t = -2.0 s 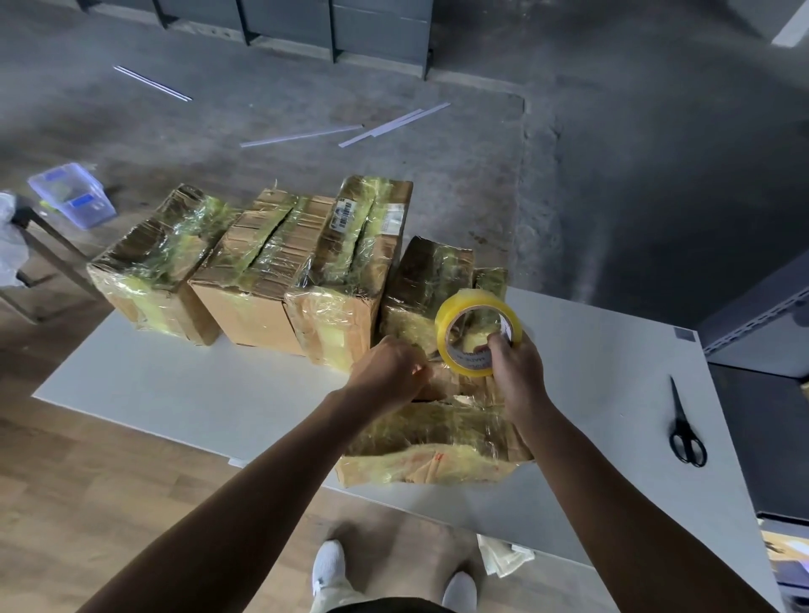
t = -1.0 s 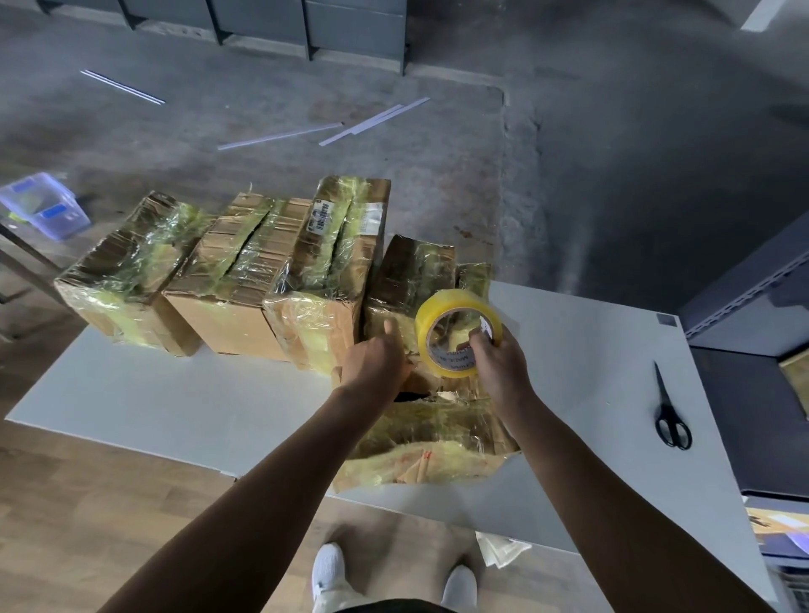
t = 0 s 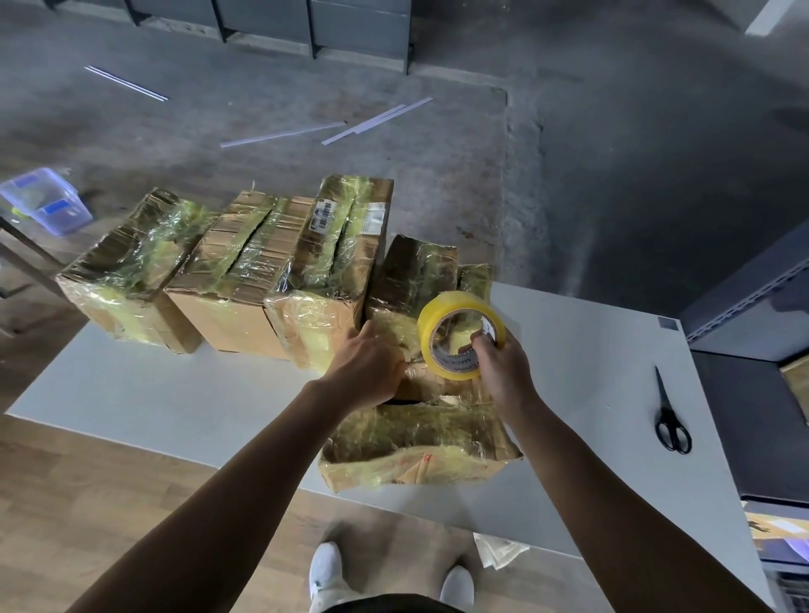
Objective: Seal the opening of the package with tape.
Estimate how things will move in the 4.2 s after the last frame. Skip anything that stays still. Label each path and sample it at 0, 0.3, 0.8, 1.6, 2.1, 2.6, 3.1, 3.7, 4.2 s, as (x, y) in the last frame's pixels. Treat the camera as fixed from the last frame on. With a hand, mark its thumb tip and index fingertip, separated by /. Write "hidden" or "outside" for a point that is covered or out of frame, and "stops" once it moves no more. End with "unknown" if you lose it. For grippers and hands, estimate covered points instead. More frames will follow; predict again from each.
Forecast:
yellow packing tape roll: (461, 335) (462, 332) (440, 332) (399, 351) (403, 356) (387, 366) (418, 389) (425, 385) (411, 391)
left hand: (406, 354)/(398, 368) (382, 358)/(382, 335) (374, 382)/(375, 363) (338, 348)/(357, 366) (360, 355)/(363, 363) (341, 358)/(352, 370) (296, 377)/(303, 385) (289, 380)/(294, 395) (286, 400)/(282, 422)
right hand: (480, 332)/(474, 334) (480, 330)/(471, 336) (464, 321)/(457, 331) (422, 343)/(424, 337) (422, 354)/(421, 326) (389, 366)/(382, 327) (393, 388)/(361, 348) (413, 390)/(379, 361) (395, 385)/(359, 371)

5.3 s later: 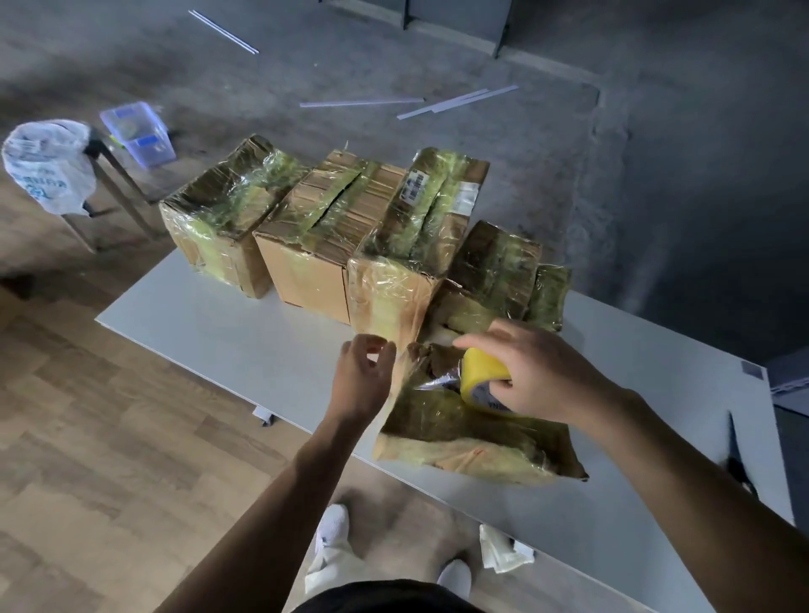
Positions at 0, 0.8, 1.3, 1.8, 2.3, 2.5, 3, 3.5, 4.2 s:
yellow packing tape roll: (490, 380) (524, 381) (540, 385) (577, 399) (557, 386) (555, 385) (539, 386) (555, 394) (596, 412)
left hand: (390, 342)/(381, 340) (436, 354)/(444, 336) (452, 354)/(445, 355) (463, 370)/(445, 347) (469, 379)/(448, 346) (467, 381)/(445, 345) (462, 374)/(458, 345) (474, 382)/(456, 359) (483, 384)/(496, 348)
right hand: (494, 373)/(453, 339) (520, 367)/(476, 347) (536, 391)/(516, 357) (547, 388)/(518, 377) (546, 403)/(526, 359) (559, 398)/(521, 352) (536, 374)/(491, 356) (545, 403)/(522, 361) (579, 409)/(545, 387)

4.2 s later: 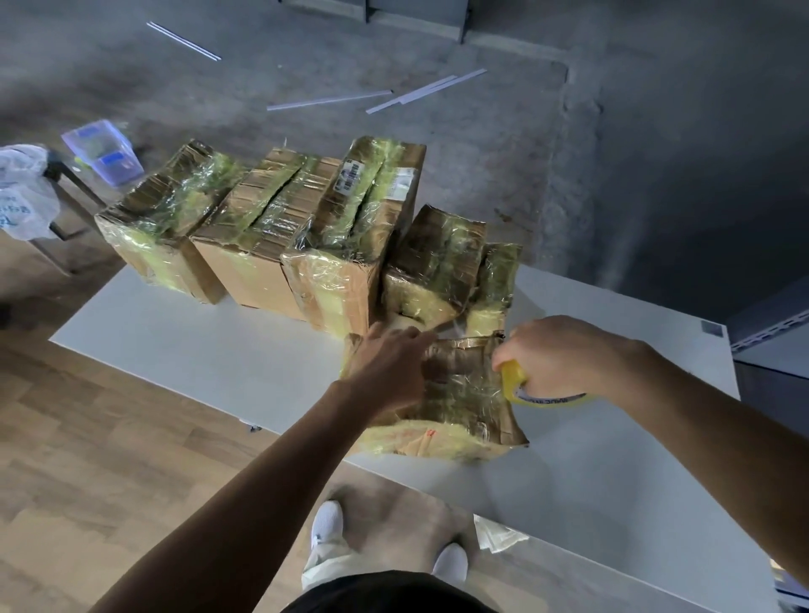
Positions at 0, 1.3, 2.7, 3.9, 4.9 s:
yellow packing tape roll: (531, 382) (548, 394) (524, 406) (505, 338) (486, 332)
crumpled cardboard box with red print: (430, 399) (422, 395) (413, 396) (410, 362) (383, 348)
left hand: (425, 365)/(437, 328) (478, 376)/(470, 325) (506, 360)/(486, 331) (366, 336)/(356, 311) (413, 327)/(413, 313)
right hand: (514, 380)/(484, 362) (544, 403)/(525, 380) (520, 416)/(506, 382) (519, 347)/(460, 309) (476, 338)/(445, 301)

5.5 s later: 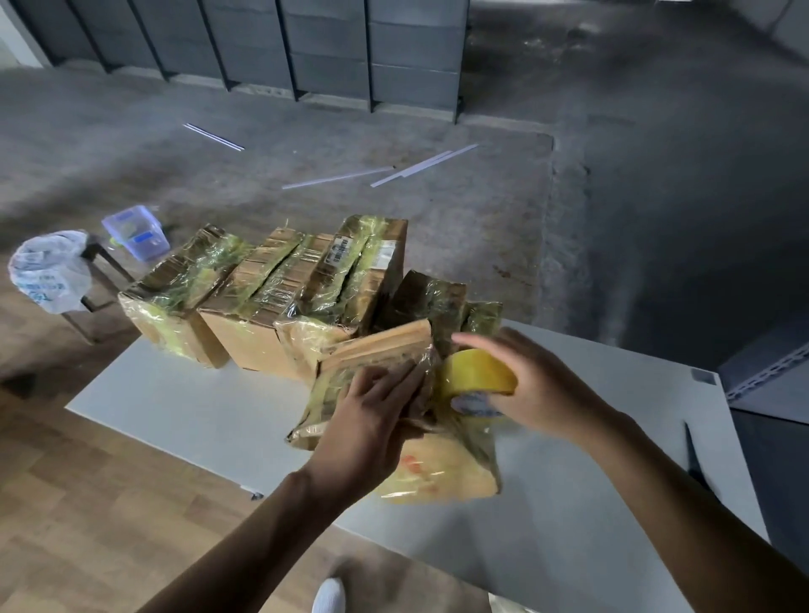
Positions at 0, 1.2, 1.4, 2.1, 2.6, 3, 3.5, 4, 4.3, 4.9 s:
yellow packing tape roll: (478, 383) (421, 420) (427, 419) (495, 425) (509, 452) (509, 439) (521, 457) (517, 467) stops
crumpled cardboard box with red print: (402, 415) (399, 436) (400, 437) (407, 434) (396, 435) stops
left hand: (425, 426)/(424, 364) (320, 483)/(338, 415) (317, 476)/(334, 424) (344, 461)/(353, 426) (370, 481)/(397, 437) (388, 471)/(406, 437) (424, 464)/(440, 449) (418, 474)/(438, 446) (442, 474)/(460, 456) (466, 463)/(472, 426)
right hand: (472, 391)/(453, 335) (420, 393)/(376, 371) (423, 390)/(380, 371) (488, 413)/(446, 400) (490, 425)/(451, 420) (506, 443)/(478, 414) (504, 454)/(477, 438) (523, 473)/(493, 445) (511, 473)/(491, 442) (515, 468)/(490, 441)

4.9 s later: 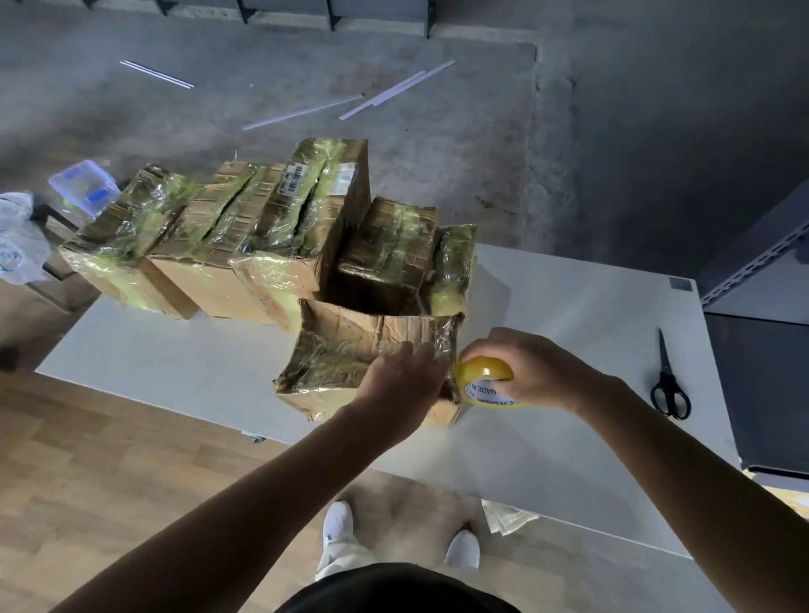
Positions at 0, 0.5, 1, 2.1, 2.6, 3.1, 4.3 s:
yellow packing tape roll: (487, 382) (482, 302) (431, 289) (430, 273) (450, 283) (457, 273) (493, 311)
crumpled cardboard box with red print: (370, 364) (405, 379) (384, 381) (385, 323) (396, 322) (390, 322) (382, 324)
left hand: (439, 382)/(444, 347) (401, 332)/(393, 338) (388, 362)/(380, 294) (341, 331)/(342, 294) (361, 343)/(352, 293) (374, 326)/(389, 289) (408, 331)/(420, 303)
right hand: (487, 383)/(462, 359) (501, 303)/(493, 256) (449, 271)/(414, 229) (453, 281)/(404, 232) (448, 264)/(400, 254) (476, 278)/(436, 236) (505, 312)/(493, 262)

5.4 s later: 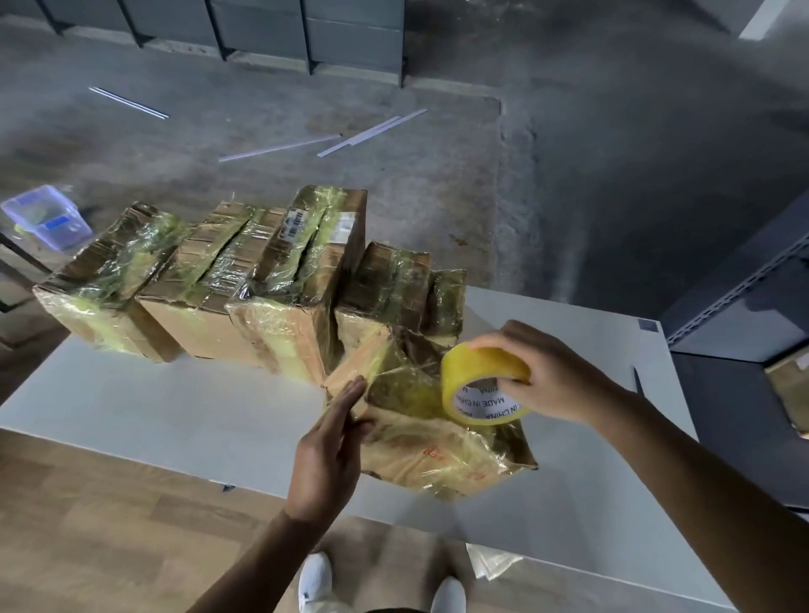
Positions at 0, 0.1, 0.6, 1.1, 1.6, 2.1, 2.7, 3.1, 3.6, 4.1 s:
yellow packing tape roll: (484, 383) (470, 385) (433, 408) (438, 404) (470, 400) (506, 389) (494, 415) (496, 419) stops
crumpled cardboard box with red print: (430, 415) (424, 419) (395, 430) (396, 424) (394, 421) (392, 418) (389, 418) stops
left hand: (363, 423)/(365, 378) (347, 422)/(348, 384) (334, 464)/(323, 380) (331, 439)/(349, 395) (369, 457)/(373, 396) (366, 457)/(374, 395) (380, 460)/(384, 409) (393, 473)/(412, 402) (390, 475)/(416, 404) (426, 455)/(465, 401)
right hand: (494, 380)/(463, 345) (472, 376)/(437, 341) (435, 397)/(386, 368) (446, 388)/(398, 366) (461, 395)/(438, 360) (499, 390)/(464, 370) (486, 420)/(465, 393) (502, 431)/(472, 397) (496, 429)/(480, 399) (499, 438)/(488, 394)

